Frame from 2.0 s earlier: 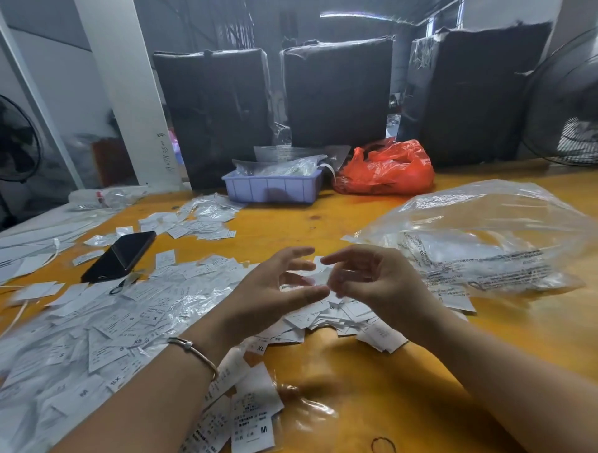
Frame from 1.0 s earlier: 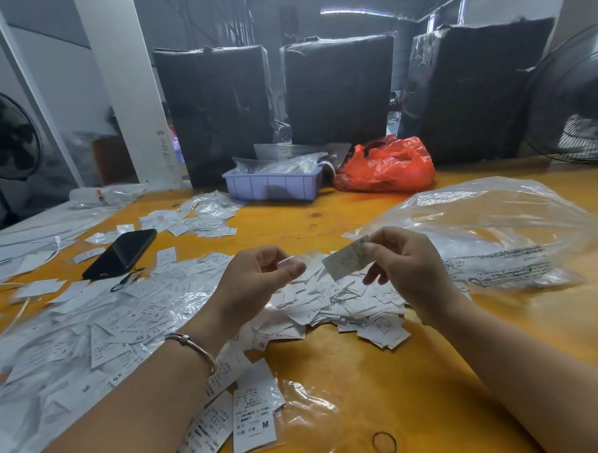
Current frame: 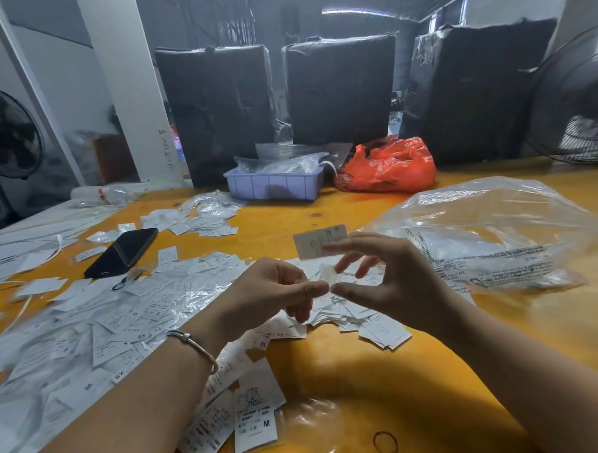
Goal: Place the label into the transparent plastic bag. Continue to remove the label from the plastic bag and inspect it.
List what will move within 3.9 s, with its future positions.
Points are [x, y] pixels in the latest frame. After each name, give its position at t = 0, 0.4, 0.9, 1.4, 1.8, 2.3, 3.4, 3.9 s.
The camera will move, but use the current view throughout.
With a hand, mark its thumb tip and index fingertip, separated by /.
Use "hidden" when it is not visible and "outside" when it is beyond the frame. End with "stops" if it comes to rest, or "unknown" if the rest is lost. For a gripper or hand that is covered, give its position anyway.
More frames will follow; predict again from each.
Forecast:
small clear plastic bag: [325, 278] [325, 286] [326, 280] [327, 292] [329, 287] [331, 285] [327, 279] [328, 269]
white printed size label: [320, 242] [321, 260] [337, 250] [330, 258] [329, 253] [334, 244] hidden hidden
left hand: [330, 287]/[314, 309] [330, 295]/[309, 310] [317, 270]/[315, 277] [328, 278]/[323, 286] [330, 284]/[324, 288] [327, 280]/[322, 282] [316, 268]/[314, 266] [329, 278]/[322, 276]
right hand: [330, 288]/[322, 248] [329, 288]/[329, 282] [343, 265]/[340, 271] [333, 273]/[330, 281] [333, 272]/[334, 276] [337, 265]/[338, 268] [336, 267]/[334, 280] [338, 269]/[334, 268]

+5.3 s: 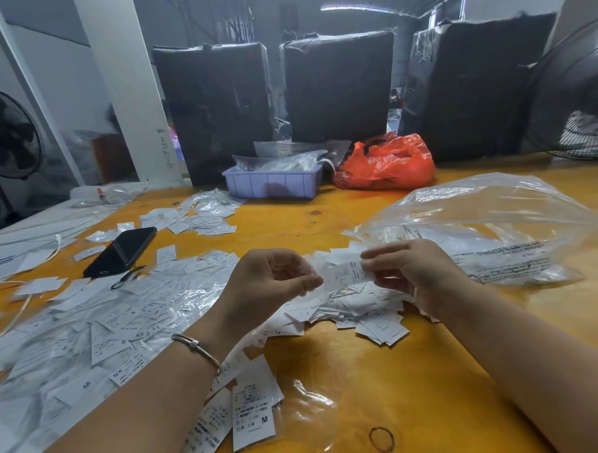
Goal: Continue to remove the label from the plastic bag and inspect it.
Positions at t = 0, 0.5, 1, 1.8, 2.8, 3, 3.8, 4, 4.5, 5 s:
small clear plastic bag: [316, 280] [318, 285] [325, 285] [324, 296] [322, 297] [320, 294] [319, 298] [331, 299] [257, 296] [256, 305]
white printed size label: [344, 275] [354, 302] [357, 240] [343, 262] [325, 275] [321, 286] [319, 303] [333, 304] [256, 301] [255, 308]
left hand: [323, 283]/[315, 281] [327, 284]/[320, 284] [332, 299]/[324, 295] [332, 306]/[328, 299] [328, 298]/[331, 288] [327, 296]/[329, 284] [324, 276]/[323, 261] [323, 280]/[325, 277] [256, 253]/[269, 261] [228, 272]/[248, 277]
right hand: [363, 265]/[361, 257] [369, 288]/[368, 291] [350, 250]/[348, 244] [335, 264]/[331, 263] [334, 262]/[331, 247] [333, 262]/[327, 253] [336, 272]/[328, 255] [338, 264]/[332, 247] [393, 243]/[383, 245] [436, 251]/[441, 248]

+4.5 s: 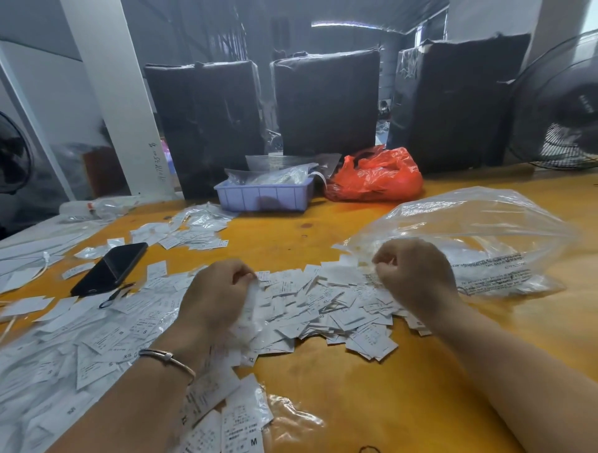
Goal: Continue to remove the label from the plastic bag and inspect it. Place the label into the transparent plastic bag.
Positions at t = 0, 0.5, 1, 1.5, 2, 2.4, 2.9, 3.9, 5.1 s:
small clear plastic bag: hidden hidden hidden [436, 242] [310, 297] [283, 285] [287, 288] [298, 290] [305, 304]
white printed size label: hidden hidden hidden hidden hidden hidden hidden [348, 282] [349, 239]
left hand: [246, 269]/[260, 277] [218, 289]/[239, 293] [272, 286]/[287, 293] [277, 290]/[292, 294] [315, 307]/[314, 253] [283, 273]/[280, 278] [282, 291]/[275, 273] [294, 291]/[290, 286] [305, 296]/[301, 296]
right hand: [381, 258]/[371, 259] [423, 263]/[429, 261] [432, 264]/[419, 265] [431, 237]/[430, 236] [324, 292]/[323, 295] [327, 295]/[321, 268] [320, 305]/[323, 309] [342, 282]/[336, 236] [348, 241]/[352, 201]

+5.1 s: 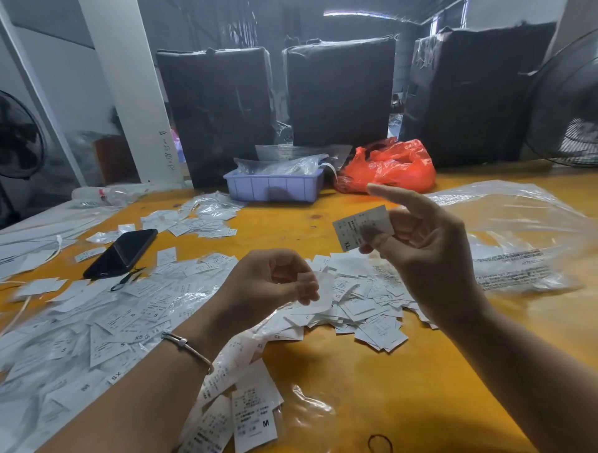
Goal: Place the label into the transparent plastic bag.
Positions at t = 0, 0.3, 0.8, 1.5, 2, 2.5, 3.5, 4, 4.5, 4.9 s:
small clear plastic bag: [316, 292] [319, 287] [322, 285] [324, 289] [329, 296] [323, 295] [309, 301] [262, 309] [258, 313] hidden
white printed size label: [363, 228] [348, 240] [348, 234] [332, 257] [339, 275] [334, 276] [308, 305] [259, 313] [256, 316] hidden
left hand: [316, 285]/[312, 284] [320, 284]/[315, 285] [321, 287]/[316, 283] [322, 289]/[319, 282] [322, 293]/[321, 291] [322, 289]/[323, 287] [322, 287]/[319, 287] [271, 267]/[275, 280] [252, 277]/[263, 272] [269, 274]/[281, 272]
right hand: [363, 230]/[368, 188] [346, 243]/[347, 212] [348, 233]/[356, 189] [339, 254]/[337, 249] [350, 266]/[344, 270] [341, 258]/[338, 251] [325, 281]/[322, 281] [436, 240]/[432, 231] [444, 253]/[433, 256] [440, 255]/[434, 258]

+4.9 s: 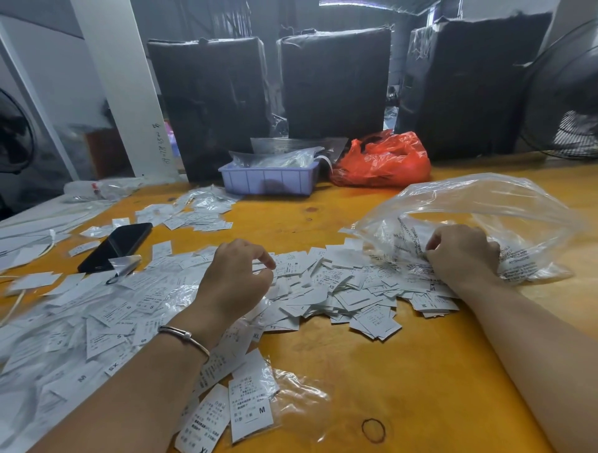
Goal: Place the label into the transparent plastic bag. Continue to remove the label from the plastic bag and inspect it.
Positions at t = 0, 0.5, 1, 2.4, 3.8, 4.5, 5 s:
small clear plastic bag: hidden [371, 248] [307, 272] [315, 284] [321, 294] [318, 292] [310, 295]
white printed size label: hidden hidden hidden [333, 271] [334, 260] [324, 273] [310, 299]
left hand: [265, 266]/[277, 264] [298, 266]/[298, 260] [303, 270]/[302, 268] [320, 282]/[312, 277] [323, 290]/[321, 284] [319, 286]/[319, 281] [321, 285]/[321, 280]
right hand: [434, 246]/[428, 249] [370, 246]/[380, 231] [353, 276]/[331, 255] [323, 265]/[325, 266] [345, 259]/[327, 234] [340, 260]/[329, 250] [322, 275]/[317, 275]

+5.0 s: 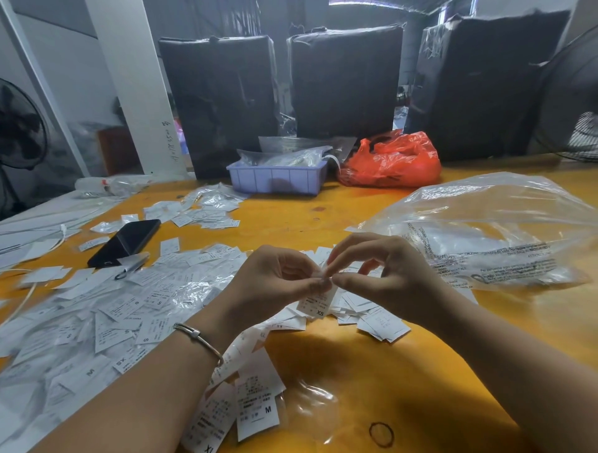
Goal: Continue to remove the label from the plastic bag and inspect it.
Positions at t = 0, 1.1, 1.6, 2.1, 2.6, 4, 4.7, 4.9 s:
small clear plastic bag: [318, 295] [261, 303] hidden hidden hidden hidden hidden hidden
white printed size label: [317, 299] [259, 306] hidden hidden hidden hidden hidden hidden
small clear plastic bag: hidden hidden [383, 249] [322, 262] [280, 237] [327, 280] [316, 288] [317, 280]
white printed size label: hidden hidden hidden hidden [323, 271] [335, 270] [357, 221] [356, 227]
left hand: [329, 285]/[329, 280] [253, 266]/[271, 268] [306, 271]/[311, 262] [310, 269]/[311, 254] [290, 250]/[287, 251] [328, 303]/[323, 304] [324, 275]/[319, 273] [323, 275]/[318, 270]
right hand: [331, 275]/[326, 275] [451, 252]/[445, 250] [392, 246]/[392, 244] [343, 263]/[333, 251] [332, 268]/[330, 266] [334, 270]/[333, 272] [365, 223]/[372, 180] [363, 228]/[368, 186]

